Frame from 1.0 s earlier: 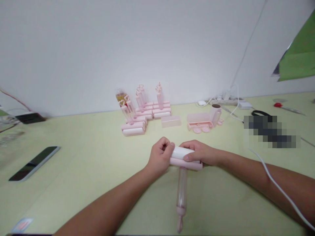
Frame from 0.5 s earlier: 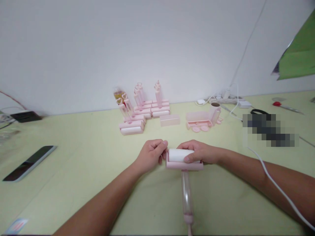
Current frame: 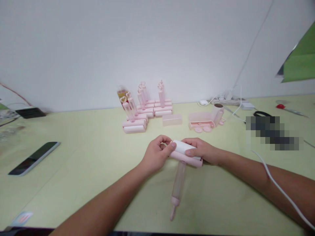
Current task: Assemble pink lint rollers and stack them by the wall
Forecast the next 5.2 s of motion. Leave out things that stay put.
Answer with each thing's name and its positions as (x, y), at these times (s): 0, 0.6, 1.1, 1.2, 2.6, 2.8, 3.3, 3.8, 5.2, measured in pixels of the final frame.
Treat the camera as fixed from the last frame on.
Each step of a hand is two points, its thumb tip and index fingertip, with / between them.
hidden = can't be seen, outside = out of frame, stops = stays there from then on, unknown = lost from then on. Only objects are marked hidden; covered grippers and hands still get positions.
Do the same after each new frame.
white lint roll: (184, 148) (181, 150) (180, 145) (181, 142) (182, 142) (181, 143) (180, 143) (181, 141) (188, 131)
pink roller frame: (186, 159) (183, 160) (182, 160) (181, 159) (171, 165) stops
clear roller handle: (179, 180) (185, 186) (184, 184) (184, 183) (178, 187) stops
pink heart-loop handle cap: (174, 208) (186, 220) (185, 215) (187, 213) (184, 218) stops
pink round end cap: hidden hidden hidden hidden (166, 143) (165, 143) (164, 144) (168, 143) (172, 138)
left hand: (176, 145)/(171, 146) (175, 151)/(167, 149) (174, 144)/(165, 147) (173, 145)/(166, 148) (169, 143)/(169, 139) (168, 143)/(168, 140) (166, 144)/(167, 139) (170, 146)/(169, 141) (174, 143)/(175, 134)
right hand: (185, 154)/(181, 150) (185, 156)/(178, 153) (180, 147)/(178, 147) (180, 145)/(177, 140) (191, 134)/(182, 136) (193, 140)/(182, 137) (193, 140)/(183, 137) (185, 138)/(184, 134) (194, 128)/(193, 127)

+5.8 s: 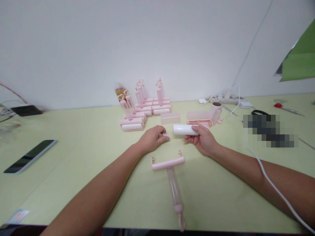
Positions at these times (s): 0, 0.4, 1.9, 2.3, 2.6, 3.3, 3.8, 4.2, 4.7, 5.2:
white lint roll: (186, 130) (182, 131) (177, 134) (169, 125) (151, 114) (153, 114) stops
pink round end cap: hidden hidden (190, 138) (186, 138) (185, 138) (183, 137) (180, 135) (181, 132) (176, 129) (176, 129)
left hand: (169, 138)/(166, 135) (169, 137)/(168, 128) (171, 136)/(169, 126) (161, 124)/(159, 115) (152, 113)/(148, 106) (163, 111)/(160, 104) (168, 137)/(167, 135) (180, 133)/(184, 132) (176, 128)/(176, 131) (176, 128)/(174, 131)
right hand: (192, 127)/(190, 126) (192, 128)/(186, 126) (189, 137)/(183, 130) (188, 136)/(184, 129) (186, 142)/(182, 131) (182, 140)/(182, 135) (182, 138)/(180, 133) (184, 134)/(181, 131) (185, 133)/(187, 124) (185, 132)/(188, 124)

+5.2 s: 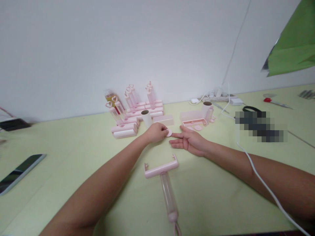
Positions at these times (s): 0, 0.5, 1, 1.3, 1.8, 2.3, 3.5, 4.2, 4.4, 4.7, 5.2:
pink roller frame: (161, 169) (161, 169) (162, 170) (162, 164) (156, 156) (158, 162) (160, 165) (160, 132) (167, 128) stops
clear roller handle: (168, 192) (168, 192) (168, 192) (167, 186) (171, 157) (174, 158) (177, 161) (171, 158) (171, 158) (171, 156) (171, 155)
pink heart-loop handle cap: (175, 223) (175, 223) (175, 224) (177, 214) hidden hidden hidden hidden hidden hidden hidden
left hand: (168, 132)/(167, 135) (165, 134)/(166, 130) (173, 151)/(164, 154) (167, 165)/(158, 169) (155, 142)/(154, 150) (161, 156)/(168, 161) (162, 166)/(170, 167) (158, 132)/(157, 134) (164, 127)/(163, 127) (166, 126)/(163, 127) (169, 136)/(166, 127)
right hand: (177, 136)/(181, 127) (176, 139)/(177, 125) (177, 140)/(176, 129) (177, 140)/(176, 129) (171, 166)/(165, 157) (172, 167)/(169, 163) (175, 170)/(178, 169) (172, 167)/(165, 159) (172, 165)/(165, 157) (173, 164)/(165, 156) (173, 162)/(166, 155)

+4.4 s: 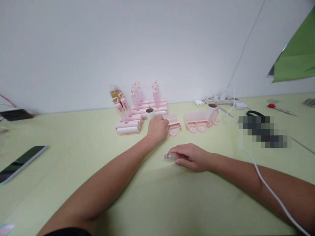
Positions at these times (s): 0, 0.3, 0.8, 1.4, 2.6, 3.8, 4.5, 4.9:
pink roller frame: (171, 127) (171, 126) (171, 128) (172, 127) (177, 129) (170, 127) stops
clear roller handle: (175, 157) (175, 155) (175, 154) (175, 152) (176, 152) (184, 145) (183, 145) (176, 130)
left hand: (169, 126)/(167, 126) (170, 125)/(167, 126) (173, 135)/(170, 126) (177, 133)/(173, 123) (183, 131)/(181, 118) (178, 154)/(176, 148) (163, 144)/(163, 151) (152, 135)/(149, 132)
right hand: (177, 164)/(170, 155) (177, 162)/(170, 155) (177, 161)/(170, 153) (177, 160)/(170, 151) (177, 160)/(170, 152) (182, 141)/(183, 144) (185, 144)/(180, 142) (174, 132)/(177, 129)

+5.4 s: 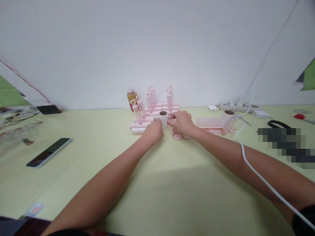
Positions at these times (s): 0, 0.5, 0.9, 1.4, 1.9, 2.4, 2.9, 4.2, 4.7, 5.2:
pink roller frame with handle: (140, 126) (140, 126) (140, 126) (141, 125) (143, 131) (178, 140) (175, 144) (183, 155) (191, 159) (191, 183)
white lint roll: (139, 131) (139, 131) (139, 131) (144, 130) (144, 136) (185, 148) (182, 145) (193, 159) (200, 158) (196, 172)
translucent pink roller cover: (139, 132) (139, 132) (139, 132) (144, 132) (145, 138) (189, 150) (196, 146) hidden (186, 146) (186, 146)
left hand: (162, 131)/(161, 125) (164, 129)/(162, 123) (165, 128)/(162, 122) (141, 122)/(135, 119) (143, 134)/(139, 133) (179, 142)/(178, 143) (176, 143)/(178, 141) (183, 155)/(184, 149) (174, 157)/(176, 149) (185, 166)/(182, 155)
right hand: (169, 121)/(173, 121) (167, 123)/(172, 122) (168, 124)/(171, 123) (179, 150)/(175, 142) (183, 173)/(177, 166) (188, 160)/(183, 149) (194, 148)/(189, 138) (192, 162)/(186, 150) (196, 160)/(188, 153) (193, 177)/(183, 170)

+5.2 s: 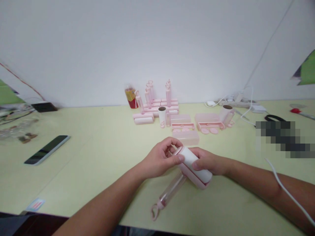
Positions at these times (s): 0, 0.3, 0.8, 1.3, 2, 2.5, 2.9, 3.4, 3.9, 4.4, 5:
pink roller frame with handle: (190, 174) (190, 177) (187, 176) (183, 171) (182, 170) (179, 174) stops
white lint roll: (195, 165) (194, 167) (191, 164) (187, 161) (193, 151) (187, 152) (187, 152) (188, 156) (188, 154) (193, 142) (189, 147)
pink round end cap: hidden hidden hidden hidden hidden hidden (173, 148) (173, 153) (172, 151) (178, 155) (178, 157)
left hand: (184, 158)/(180, 148) (185, 163)/(176, 154) (184, 154)/(171, 155) (179, 148)/(169, 151) (178, 155)/(170, 150) (171, 157)/(167, 157) (173, 151)/(175, 146) (173, 158)/(176, 151) (172, 154)/(175, 148) (177, 162)/(180, 160) (179, 148)/(177, 136)
right hand: (192, 169)/(181, 163) (191, 170)/(182, 166) (189, 159)/(182, 162) (184, 158)/(179, 157) (192, 148)/(185, 141) (185, 156)/(180, 143) (185, 159)/(179, 145) (187, 163)/(180, 149) (187, 160)/(181, 147) (194, 144)/(190, 135) (190, 152)/(184, 140)

